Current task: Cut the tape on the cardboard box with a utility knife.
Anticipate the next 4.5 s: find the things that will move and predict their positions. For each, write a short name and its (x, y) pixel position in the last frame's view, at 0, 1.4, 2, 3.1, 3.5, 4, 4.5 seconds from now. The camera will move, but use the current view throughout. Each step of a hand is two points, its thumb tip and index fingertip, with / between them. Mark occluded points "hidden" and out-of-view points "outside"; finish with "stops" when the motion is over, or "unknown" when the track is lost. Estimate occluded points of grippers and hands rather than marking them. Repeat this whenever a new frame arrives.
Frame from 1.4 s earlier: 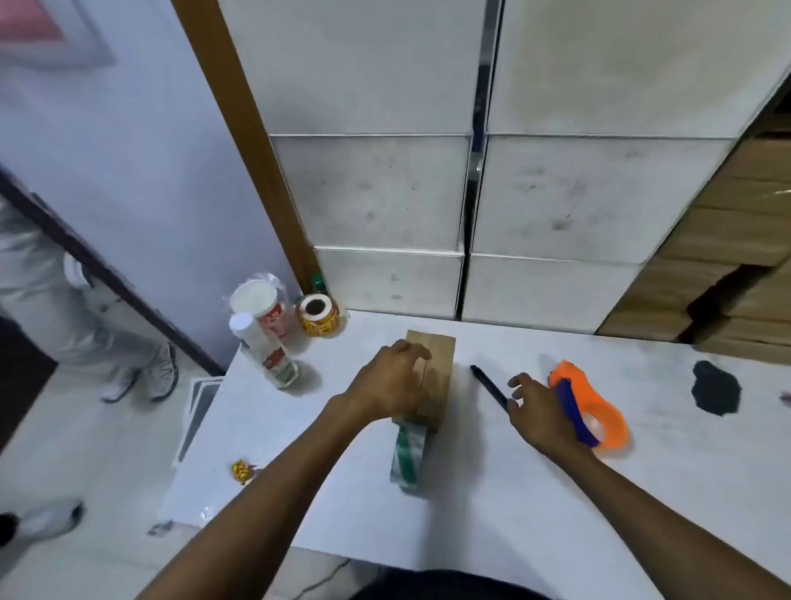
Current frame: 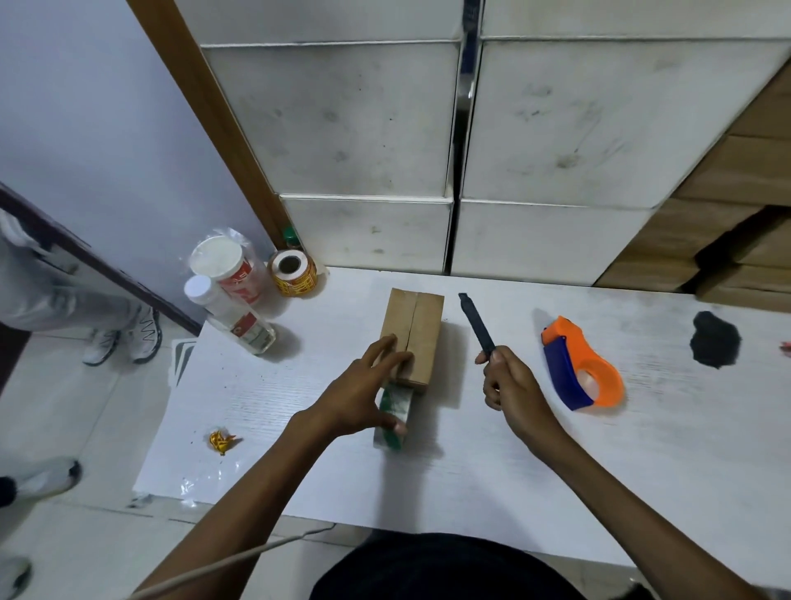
black utility knife: (480, 330) (460, 390) (424, 401) (457, 402) (474, 405) (509, 357) (506, 357)
left hand: (405, 429)/(409, 351) (394, 430)/(404, 343) (392, 434)/(397, 339) (391, 435)/(395, 338) (390, 437)/(396, 337) (393, 434)/(396, 336) (396, 430)/(392, 333)
right hand: (495, 353)/(475, 364) (471, 404)/(469, 409) (432, 406)/(419, 387) (469, 405)/(462, 404) (496, 407)/(497, 437) (519, 374)/(504, 383) (510, 368)/(508, 375)

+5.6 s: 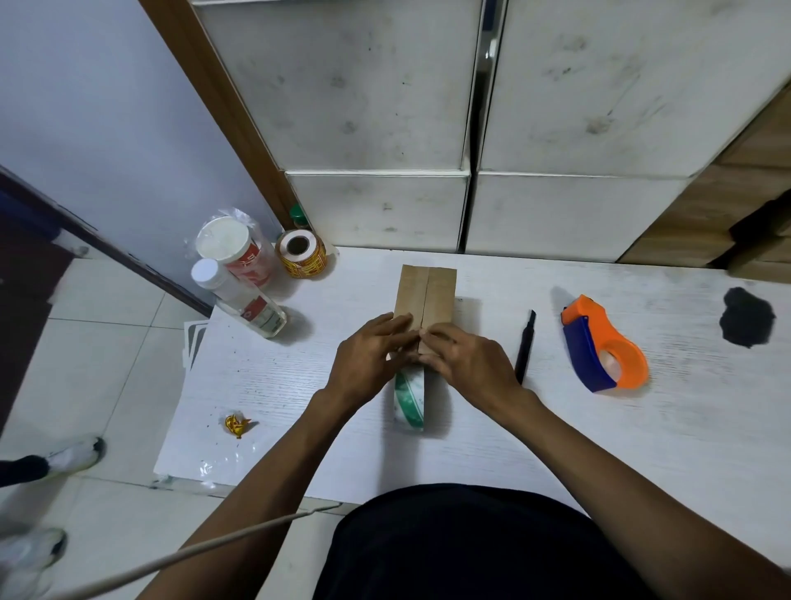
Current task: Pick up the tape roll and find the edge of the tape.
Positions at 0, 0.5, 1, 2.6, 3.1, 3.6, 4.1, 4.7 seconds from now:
green and white clear tape roll: (410, 397) (410, 397) (410, 397) (456, 330) (476, 311) (456, 322) (468, 313) (470, 310)
left hand: (414, 350)/(418, 328) (403, 358)/(415, 331) (417, 354)/(419, 331) (429, 359)/(413, 269) unknown
right hand: (422, 359)/(426, 337) (431, 357)/(429, 341) (426, 357)/(433, 349) (429, 407)/(450, 388) (438, 399)/(462, 374) (425, 402)/(442, 380) (443, 386)/(460, 370) (453, 382)/(470, 370)

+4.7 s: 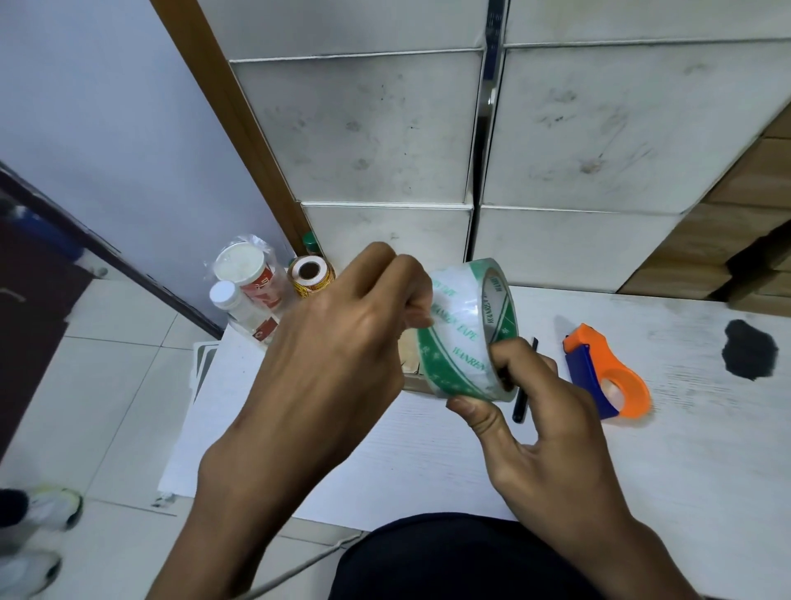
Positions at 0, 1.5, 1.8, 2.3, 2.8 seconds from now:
green and white clear tape roll: (467, 330) (477, 334) (468, 336) (487, 327) (491, 324)
left hand: (378, 301)/(409, 310) (371, 305)/(409, 307) (372, 325)/(406, 318) (443, 306)/(430, 275) (437, 306)/(438, 318)
right hand: (450, 396)/(466, 385) (464, 401)/(480, 388) (458, 405)/(477, 396) (463, 385)/(477, 364) (467, 383)/(478, 362)

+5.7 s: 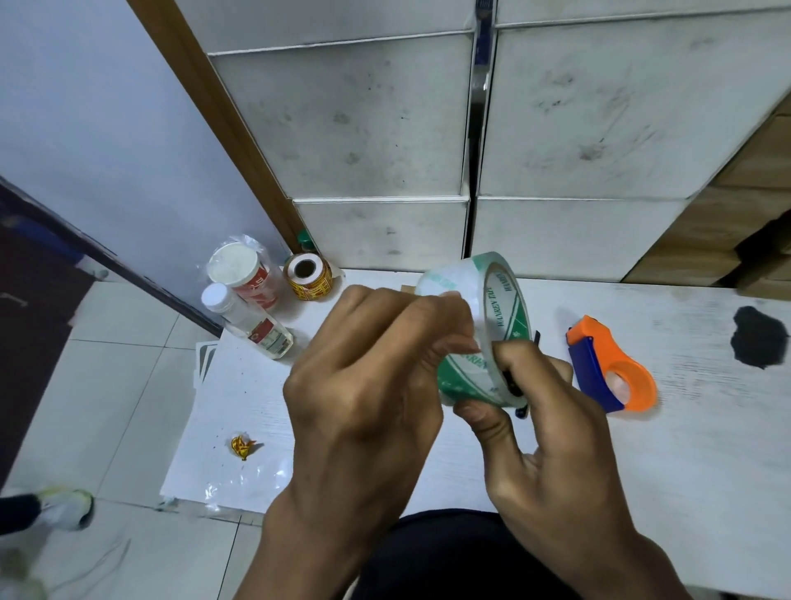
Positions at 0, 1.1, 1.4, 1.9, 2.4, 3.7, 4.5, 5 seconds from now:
green and white clear tape roll: (478, 329) (437, 372) (447, 356) (439, 363) (433, 371) (461, 342) (463, 355) (464, 348)
left hand: (433, 312)/(452, 325) (366, 308)/(402, 313) (431, 324)/(427, 295) (374, 278)/(388, 303) (351, 302)/(367, 312) (439, 302)/(439, 287) (444, 284)/(432, 272) (437, 255)/(439, 233)
right hand: (459, 396)/(460, 374) (430, 403)/(430, 407) (439, 393)/(427, 384) (435, 376)/(420, 376) (427, 363)/(409, 367) (452, 349)/(443, 335) (428, 375)/(428, 342) (438, 349)/(427, 330)

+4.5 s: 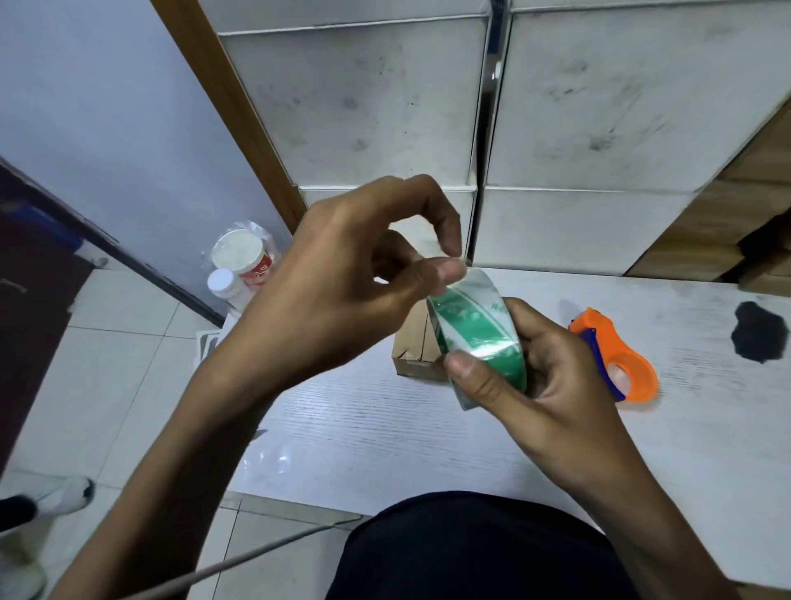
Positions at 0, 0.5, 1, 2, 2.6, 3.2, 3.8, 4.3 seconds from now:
green and white clear tape roll: (477, 334) (478, 327) (478, 318) (475, 346) (464, 331) (474, 317) (462, 320) (462, 321)
left hand: (459, 263)/(448, 252) (454, 234)/(456, 213) (457, 249)/(465, 250) (488, 284)/(477, 286) (462, 263)/(454, 267) (473, 295)/(479, 298) (464, 305)/(459, 313) (490, 314)/(438, 293)
right hand: (443, 353)/(442, 322) (453, 328)/(441, 310) (450, 335)/(442, 306) (488, 326)/(448, 338) (452, 326)/(433, 328) (480, 326)/(449, 321) (488, 338)/(457, 306) (502, 320)/(446, 292)

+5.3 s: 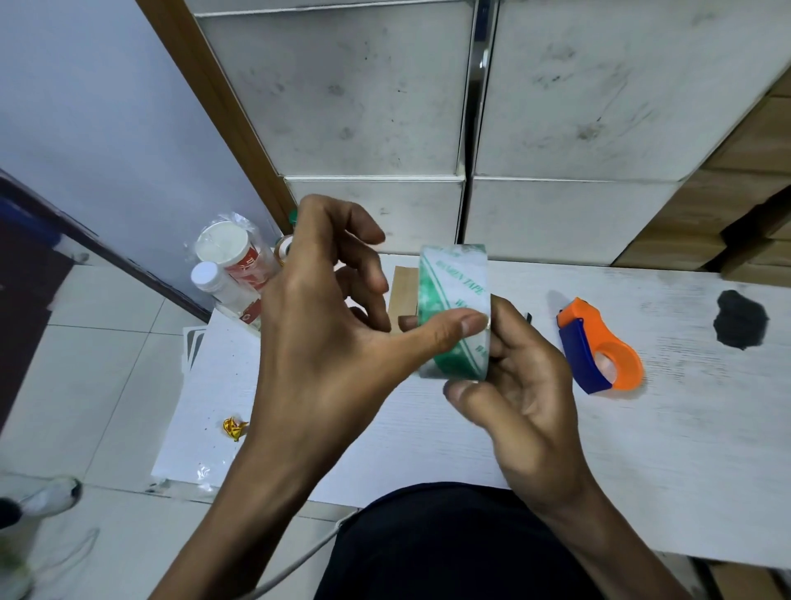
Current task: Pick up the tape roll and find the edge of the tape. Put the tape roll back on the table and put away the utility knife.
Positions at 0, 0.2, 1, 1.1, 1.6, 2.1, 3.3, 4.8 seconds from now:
green and white clear tape roll: (454, 312) (447, 321) (442, 327) (446, 327) (444, 330) (453, 331) (417, 388) (656, 350)
left hand: (487, 318)/(380, 239) (483, 330)/(386, 224) (475, 329)/(419, 239) (474, 321)/(423, 237) (480, 322)/(458, 306) (462, 308)/(441, 257) (418, 383)/(413, 355) (487, 412)/(490, 412)
right hand: (442, 383)/(429, 308) (422, 372)/(421, 317) (415, 368)/(419, 324) (417, 365)/(422, 316) (411, 373)/(417, 335) (424, 368)/(430, 334) (428, 388)/(436, 395) (649, 385)/(640, 378)

